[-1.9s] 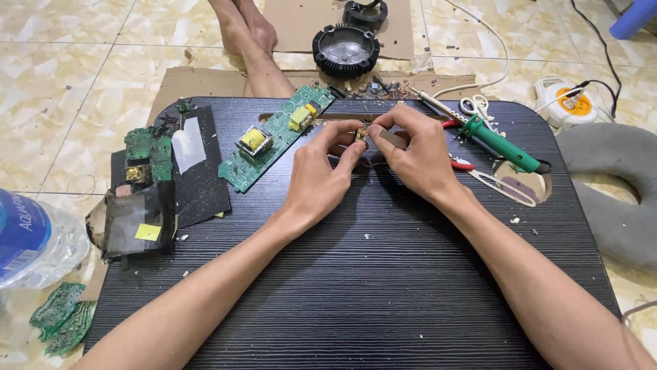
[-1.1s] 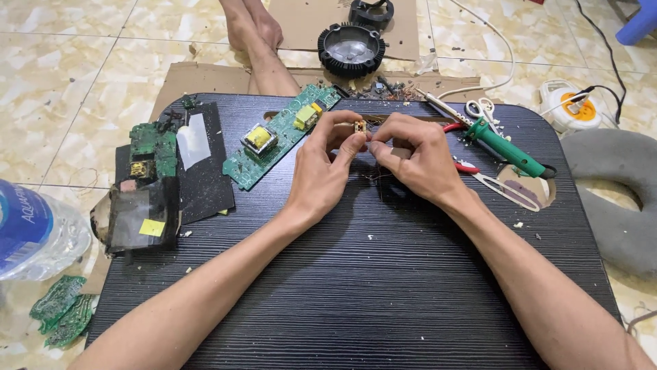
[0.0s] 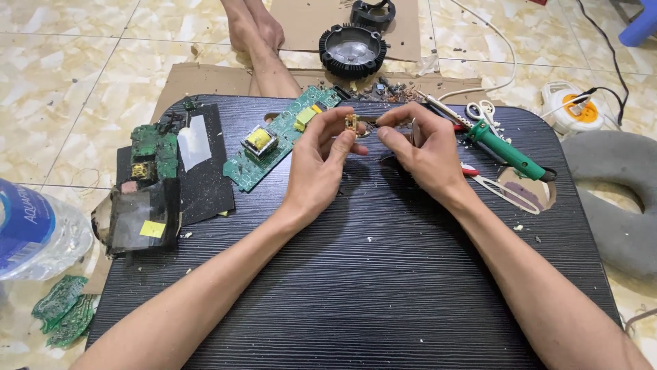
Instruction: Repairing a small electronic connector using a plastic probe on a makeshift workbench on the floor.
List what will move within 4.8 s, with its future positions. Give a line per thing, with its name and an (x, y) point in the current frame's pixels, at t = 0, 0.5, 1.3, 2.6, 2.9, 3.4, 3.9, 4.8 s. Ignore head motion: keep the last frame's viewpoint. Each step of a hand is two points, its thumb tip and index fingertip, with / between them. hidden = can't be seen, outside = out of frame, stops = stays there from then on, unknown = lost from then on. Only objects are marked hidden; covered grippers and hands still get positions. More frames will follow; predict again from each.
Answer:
small yellow connector with copper winding: (351, 122) (360, 128) (364, 135) (363, 137) (364, 141) (364, 136) (357, 135) (353, 132)
silver tweezers: (415, 132) (411, 130) (399, 132) (398, 128) (396, 128) (394, 123) (395, 121) (436, 111)
left hand: (352, 130)/(353, 109) (355, 136)/(360, 118) (371, 146)/(367, 127) (361, 146)/(363, 125) (367, 154)/(362, 132) (372, 149)/(359, 128) (366, 146)/(353, 129) (358, 143)/(347, 124)
right hand: (383, 134)/(379, 122) (381, 133)/(378, 129) (374, 141)/(374, 133) (372, 145)/(373, 137) (371, 144)/(372, 138) (375, 140)/(376, 135) (380, 136)/(378, 128) (452, 93)/(408, 107)

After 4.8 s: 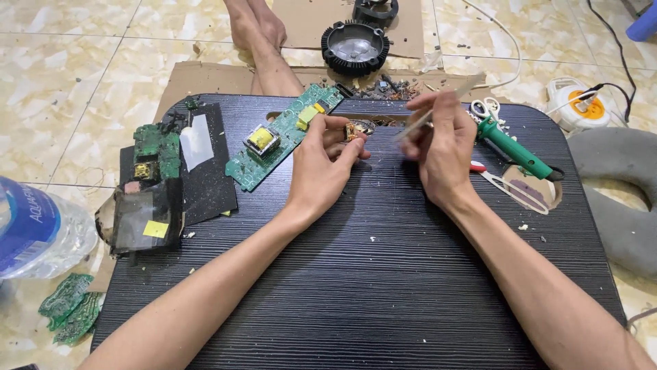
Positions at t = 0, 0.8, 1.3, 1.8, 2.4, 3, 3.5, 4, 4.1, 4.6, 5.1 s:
small yellow connector with copper winding: (353, 132) (352, 133) (354, 134) (356, 135) (356, 133) (359, 132) (359, 135) (358, 138) (359, 137) (363, 136) (366, 139)
silver tweezers: (436, 109) (410, 114) (409, 116) (413, 110) (413, 115) (409, 113) (410, 113) (410, 116) (410, 115) (410, 112) (415, 111)
left hand: (358, 143)/(347, 123) (356, 144)/(348, 122) (358, 146)/(353, 123) (358, 146)/(353, 124) (360, 145)/(351, 125) (360, 145)/(354, 125) (360, 146)/(356, 125) (361, 149)/(356, 128) (361, 149)/(357, 127) (364, 149)/(363, 126) (371, 151)/(365, 129)
right hand: (453, 91)/(409, 105) (388, 117)/(388, 112) (386, 118)/(384, 116) (398, 109)/(394, 111) (389, 117)/(386, 113) (383, 121)/(384, 116) (386, 118)/(387, 113) (382, 124)/(384, 118) (383, 123)/(385, 117) (389, 116)/(388, 115) (401, 109)/(400, 111)

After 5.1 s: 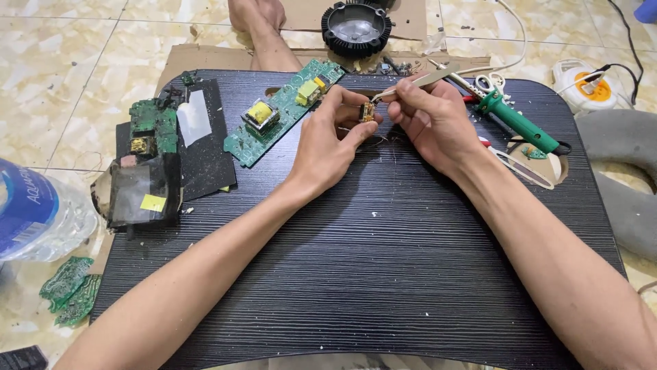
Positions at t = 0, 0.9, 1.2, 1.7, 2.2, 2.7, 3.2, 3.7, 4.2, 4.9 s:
right hand: (403, 80)/(402, 84) (399, 84)/(399, 85) (404, 80)/(403, 84) (403, 88)/(402, 85) (397, 92)/(391, 90) (399, 90)/(396, 85) (411, 80)/(412, 79) (413, 80)/(414, 80) (397, 93)/(408, 92) (409, 85)/(417, 82)

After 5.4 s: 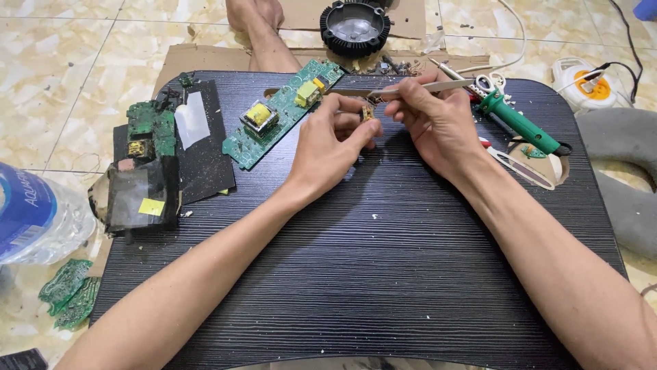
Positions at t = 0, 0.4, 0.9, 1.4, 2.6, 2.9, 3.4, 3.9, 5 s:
silver tweezers: (425, 87) (441, 83) (419, 92) (442, 84) (426, 94) (425, 90) (429, 88) (424, 90) (464, 85)
left hand: (373, 126)/(365, 109) (375, 128)/(366, 114) (370, 121)/(362, 109) (381, 130)/(370, 117) (374, 121)/(362, 108) (375, 121)/(363, 108) (374, 122)/(361, 111) (378, 121)/(366, 111) (374, 127)/(358, 123)
right hand: (407, 85)/(411, 84) (426, 73)/(425, 73) (396, 87)/(408, 87) (426, 69)/(433, 79) (405, 86)/(417, 87) (406, 84)/(415, 88) (410, 78)/(420, 83) (403, 82)/(412, 87) (443, 57)/(455, 70)

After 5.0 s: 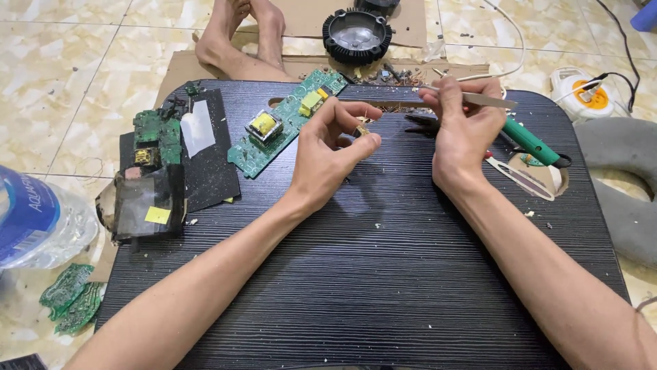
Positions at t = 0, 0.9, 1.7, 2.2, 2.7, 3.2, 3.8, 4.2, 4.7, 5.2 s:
silver tweezers: (466, 98) (412, 146) (458, 103) (424, 136) (415, 139) (415, 144) (403, 153) (463, 111) (421, 139) (429, 134)
left hand: (378, 138)/(362, 134) (382, 137)/(367, 126) (373, 140)/(376, 120) (374, 137)/(368, 117) (373, 134)/(368, 115) (371, 133)/(365, 119) (372, 135)/(371, 115) (376, 133)/(367, 115) (368, 129)/(356, 115) (370, 132)/(363, 115)
right hand: (446, 70)/(458, 83) (376, 116)/(368, 108) (442, 89)/(443, 87) (407, 103)/(408, 78) (396, 98)/(397, 98) (405, 107)/(400, 73) (380, 111)/(381, 111) (447, 87)/(452, 97) (417, 101)/(426, 61) (419, 94)/(415, 91)

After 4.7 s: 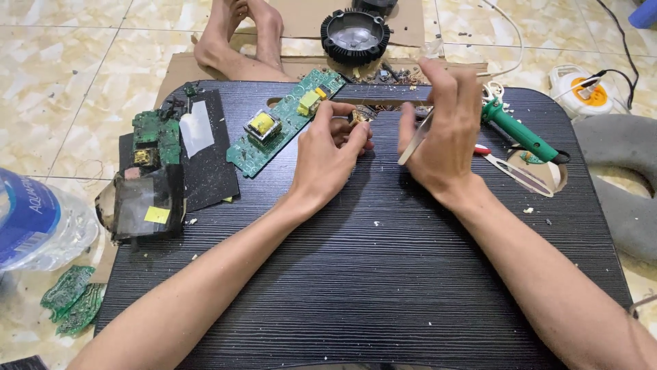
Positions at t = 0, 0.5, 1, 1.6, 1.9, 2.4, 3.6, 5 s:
small yellow connector with copper winding: (359, 117) (362, 121) (364, 124) (351, 114) (370, 118) (366, 115) (331, 110) (317, 108)
silver tweezers: (418, 137) (426, 132) (398, 159) (423, 138) (416, 143) (415, 148) (453, 121) (436, 134)
left hand: (366, 127)/(353, 113) (367, 130)/(360, 114) (369, 135)/(363, 116) (356, 125)/(354, 107) (374, 125)/(375, 108) (375, 123)/(368, 96) (343, 113)/(328, 97) (327, 111)/(310, 98)
right hand: (414, 99)/(422, 59) (415, 92)/(411, 89) (377, 117)/(363, 104) (416, 107)/(402, 78) (381, 115)/(374, 95) (378, 122)/(374, 123) (422, 111)/(424, 103) (420, 131)/(412, 124)

